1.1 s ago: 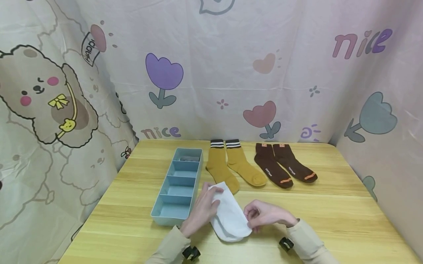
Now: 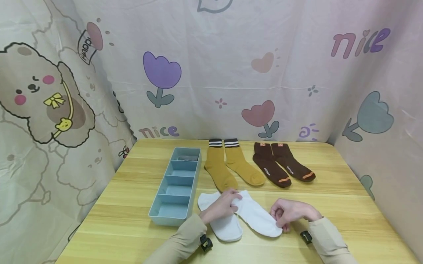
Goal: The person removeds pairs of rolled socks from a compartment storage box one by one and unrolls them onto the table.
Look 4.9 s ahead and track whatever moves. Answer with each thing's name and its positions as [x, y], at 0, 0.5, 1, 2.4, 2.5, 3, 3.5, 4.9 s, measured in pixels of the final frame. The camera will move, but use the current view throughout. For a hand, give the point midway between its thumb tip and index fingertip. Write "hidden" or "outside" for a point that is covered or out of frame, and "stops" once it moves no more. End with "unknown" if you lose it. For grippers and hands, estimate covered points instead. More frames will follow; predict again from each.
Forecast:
left hand: [235, 205] [235, 205] [237, 211] [209, 188] [203, 183] [163, 165] [160, 176] [156, 190]
right hand: [276, 229] [276, 229] [275, 229] [261, 201] [259, 199] [253, 193] [251, 194] [186, 159]

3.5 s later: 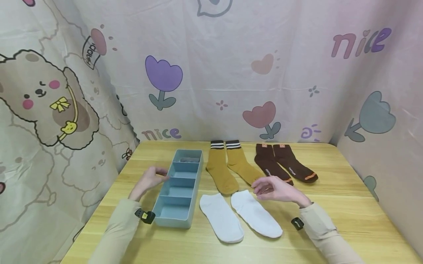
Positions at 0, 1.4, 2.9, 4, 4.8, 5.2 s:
gray ankle sock: [189, 160] [189, 160] [187, 162] [227, 177] [282, 203] [282, 199]
left hand: [162, 177] [159, 191] [160, 191] [167, 183] [265, 204] [271, 202]
right hand: [252, 195] [188, 161] [180, 166] [221, 174] [279, 203] [277, 199]

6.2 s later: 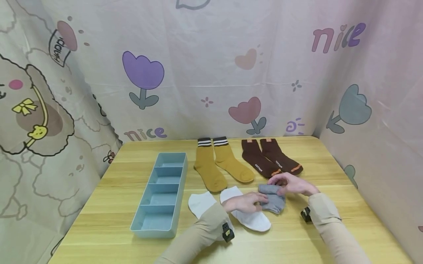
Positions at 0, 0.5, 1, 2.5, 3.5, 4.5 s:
gray ankle sock: [272, 199] [272, 201] [272, 203] [274, 205] [273, 202] [277, 205]
left hand: [262, 206] [261, 218] [261, 220] [264, 226] [264, 226] [269, 231]
right hand: [270, 192] [268, 192] [268, 194] [266, 189] [266, 183] [267, 179]

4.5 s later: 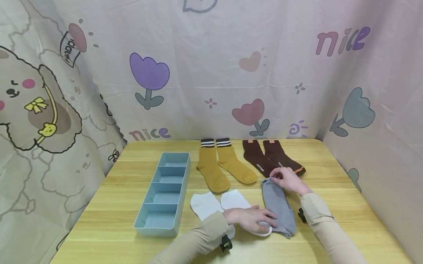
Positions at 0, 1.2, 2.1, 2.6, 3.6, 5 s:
gray ankle sock: [279, 207] [287, 208] [278, 203] [276, 205] [277, 208] [291, 197]
left hand: [270, 232] [276, 223] [254, 202] [250, 194] [249, 191] [264, 185]
right hand: [269, 180] [289, 188] [297, 206] [299, 217] [297, 222] [314, 204]

